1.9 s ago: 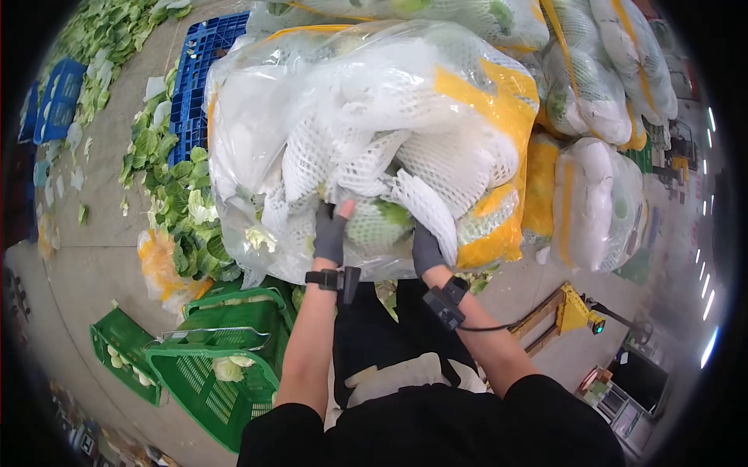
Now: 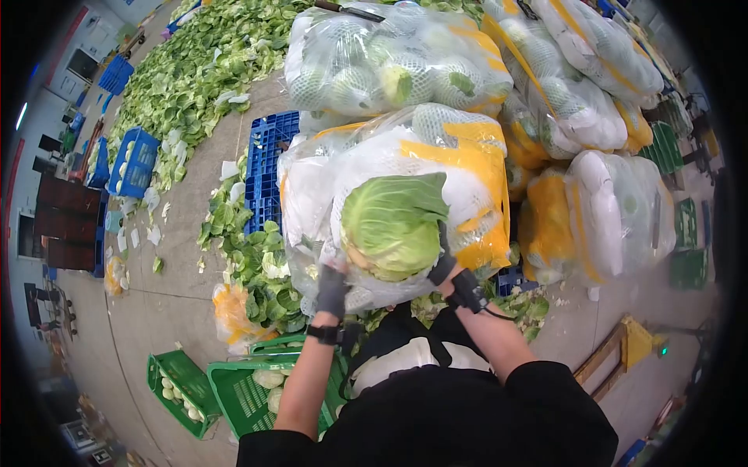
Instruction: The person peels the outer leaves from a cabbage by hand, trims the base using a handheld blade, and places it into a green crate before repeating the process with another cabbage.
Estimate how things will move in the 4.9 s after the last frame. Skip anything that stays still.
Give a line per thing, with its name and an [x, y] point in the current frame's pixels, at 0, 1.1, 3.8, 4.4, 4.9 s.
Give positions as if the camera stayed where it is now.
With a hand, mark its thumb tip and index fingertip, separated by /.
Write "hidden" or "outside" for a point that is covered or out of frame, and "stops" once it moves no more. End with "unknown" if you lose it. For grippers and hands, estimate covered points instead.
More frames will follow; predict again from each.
green cabbage: [394, 225] [347, 251] [389, 291] [370, 304] [399, 290]
right hand: [434, 223]/[413, 218] [408, 235]/[369, 251] [434, 273]/[392, 267] [440, 248]/[371, 242] [455, 259]/[398, 251]

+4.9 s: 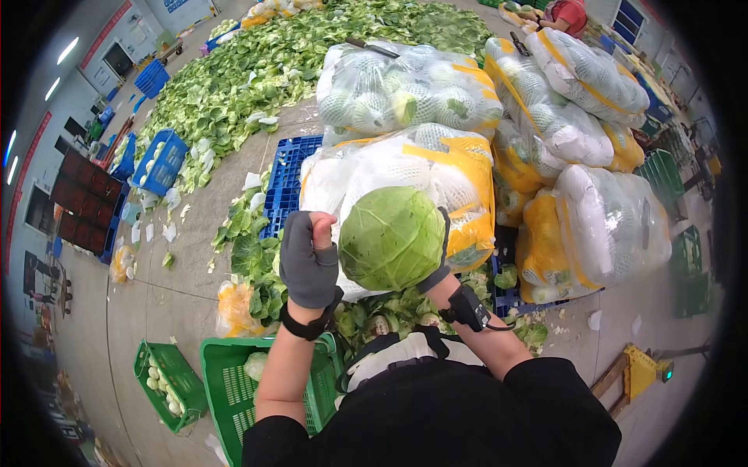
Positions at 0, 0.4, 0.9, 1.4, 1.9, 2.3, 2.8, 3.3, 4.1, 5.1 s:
green cabbage: [392, 238] [384, 247] [369, 264] [382, 284] [362, 272] [393, 306] [373, 258] [394, 232] [417, 199] [418, 200]
large green cabbage leaf: hidden [346, 236] [322, 249] [309, 256] [308, 224] [357, 231] hidden hidden hidden hidden
left hand: [352, 238]/[341, 230] [324, 216]/[317, 220] [363, 273]/[366, 237] [267, 239]/[267, 241] [315, 256]/[341, 248] [356, 271]/[360, 269] [352, 305]/[323, 248] [353, 274]/[316, 235] [409, 267]/[364, 175] [417, 259]/[396, 205]

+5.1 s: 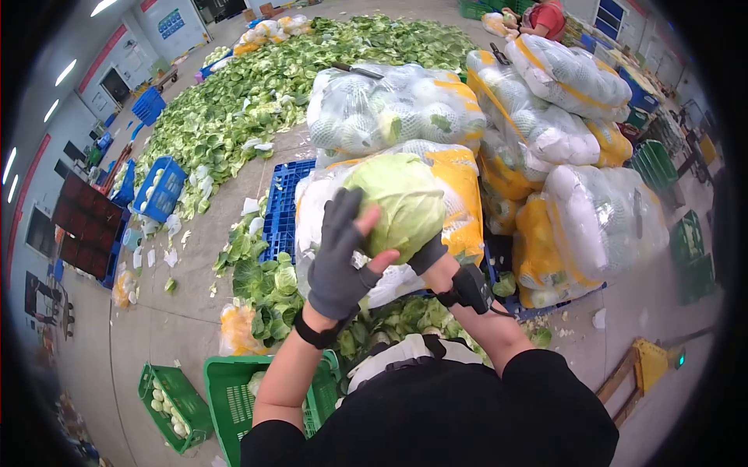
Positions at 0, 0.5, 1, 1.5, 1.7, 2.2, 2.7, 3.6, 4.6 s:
green cabbage: [395, 207] [409, 203] [423, 199] [418, 193] [412, 194] [422, 190] [437, 195] [386, 235] [402, 239]
small cabbage leaf piece: hidden hidden [388, 261] [408, 254] [371, 255] [406, 243] [275, 256] hidden hidden
left hand: [394, 259]/[370, 210] [416, 270]/[425, 239] [418, 256]/[390, 220] [425, 259]/[390, 202] [402, 255]/[359, 192] [421, 245]/[397, 223] [318, 264]/[285, 232] [363, 263]/[362, 245] [337, 194]/[342, 194]

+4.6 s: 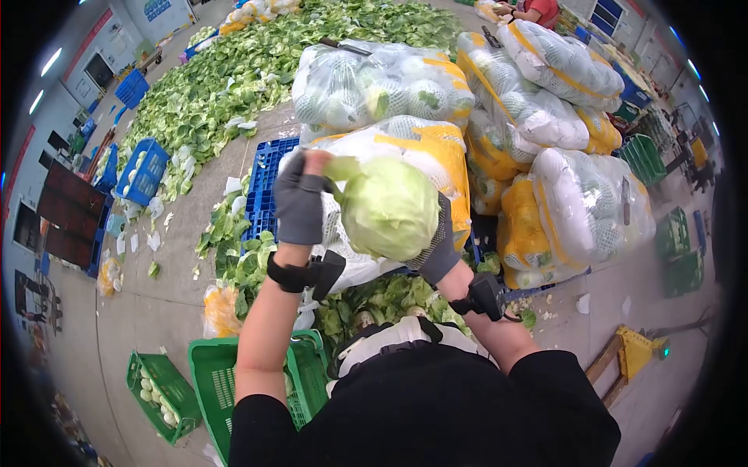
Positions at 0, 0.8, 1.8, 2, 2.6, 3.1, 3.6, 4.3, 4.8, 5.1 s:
green cabbage: [390, 209] [400, 235] [408, 225] [410, 209] [397, 182] [387, 172] [428, 244] [421, 298] [446, 278] [465, 302]
pale green cabbage leaf: hidden hidden [382, 238] [423, 299] hidden hidden hidden hidden hidden hidden
pale green cabbage leaf: hidden hidden hidden hidden hidden hidden hidden hidden [421, 281] [410, 213]
left hand: [324, 158]/[329, 159] [270, 194]/[250, 173] [380, 241]/[377, 229] [399, 328]/[402, 317] [389, 260]/[406, 245] [371, 216]/[356, 187] [360, 273]/[341, 215] [307, 254]/[313, 227] [421, 281]/[436, 276] [401, 191]/[406, 193]
right hand: [441, 191]/[397, 181] [438, 209]/[403, 203] [455, 214]/[426, 184] [453, 200]/[433, 179] [446, 177]/[411, 162] [424, 178]/[389, 161] [447, 218]/[414, 205] [452, 281]/[440, 267] [469, 268]/[459, 259] [499, 289]/[479, 273]

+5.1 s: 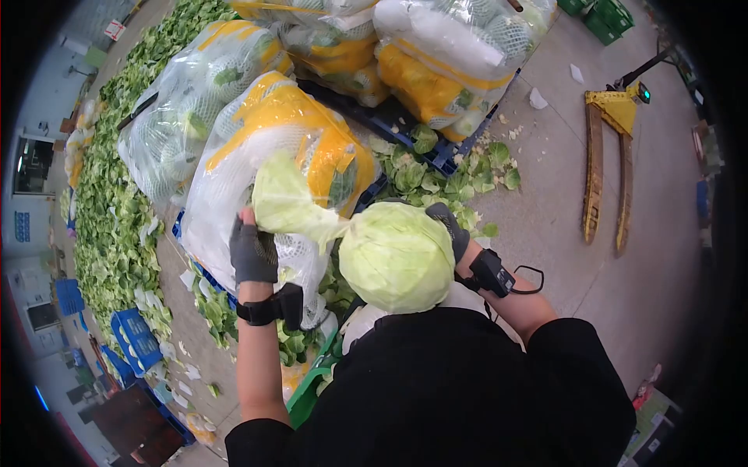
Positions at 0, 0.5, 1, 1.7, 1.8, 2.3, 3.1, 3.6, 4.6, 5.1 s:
green cabbage: [396, 257] [468, 225] [494, 219] [476, 245] [457, 239] [422, 235] [514, 101] [501, 9] [489, 13] [487, 15]
wooden-handled trimming blade: [513, 4] [513, 4] [513, 4] [513, 4] [513, 4] [513, 4] [513, 4] [513, 4] [496, 17] [486, 6]
pale green cabbage leaf: [289, 201] [314, 212] [314, 212] [314, 212] [314, 212] [314, 212] hidden hidden hidden hidden
left hand: [248, 211]/[256, 205] [449, 232]/[442, 181] [458, 188]/[463, 171] [452, 206]/[436, 169] [437, 215]/[425, 187] [370, 217]/[414, 176] [486, 61]/[493, 80] [513, 24]/outside [503, 13]/[472, 3] [503, 23]/[461, 0]
right hand: [420, 215]/[387, 211] [485, 184]/[440, 189] [501, 183]/[464, 187] [500, 202]/[461, 196] [484, 201]/[450, 192] [513, 164]/[493, 156] [521, 110]/[505, 115] [518, 17]/[510, 23] [517, 37]/[514, 36] [514, 30]/[512, 35]

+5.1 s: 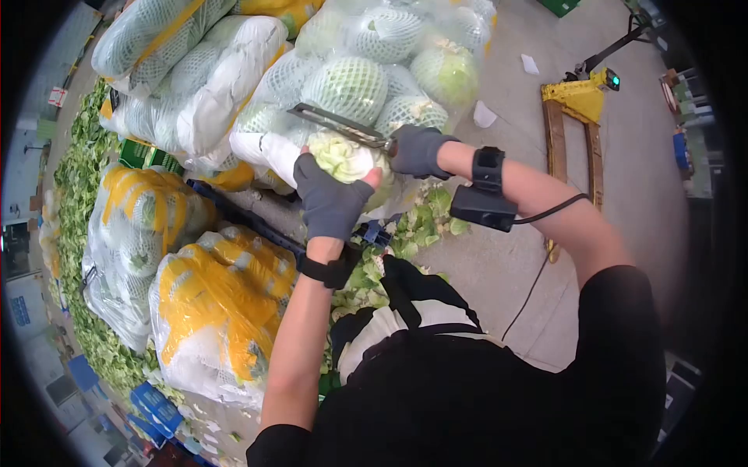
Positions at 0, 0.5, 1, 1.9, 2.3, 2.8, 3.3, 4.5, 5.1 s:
green cabbage: [348, 167] [364, 192] [357, 195] [350, 192] [358, 195] [346, 184] [325, 194] [294, 463] [294, 463]
wooden-handled trimming blade: [353, 131] [378, 166] [391, 168] [382, 140] [370, 148] [402, 145] [390, 65] hidden hidden
white foam net sleeve: hidden hidden hidden hidden hidden hidden hidden [242, 388] [212, 372]
left hand: [376, 174]/[306, 148] [391, 217]/[324, 176] [378, 223]/[317, 172] [370, 224]/[305, 182] [378, 227]/[312, 185] [364, 209]/[304, 168] [341, 213]/[300, 178] [247, 399]/[242, 395] [247, 361]/[235, 352]
right hand: [400, 166]/[402, 165] [407, 207]/[408, 193] [401, 209]/[400, 194] [408, 181]/[406, 161] [402, 183]/[400, 166] [418, 184]/[418, 166] [413, 95]/[415, 84] [235, 387]/[222, 387] [194, 386]/[185, 384]

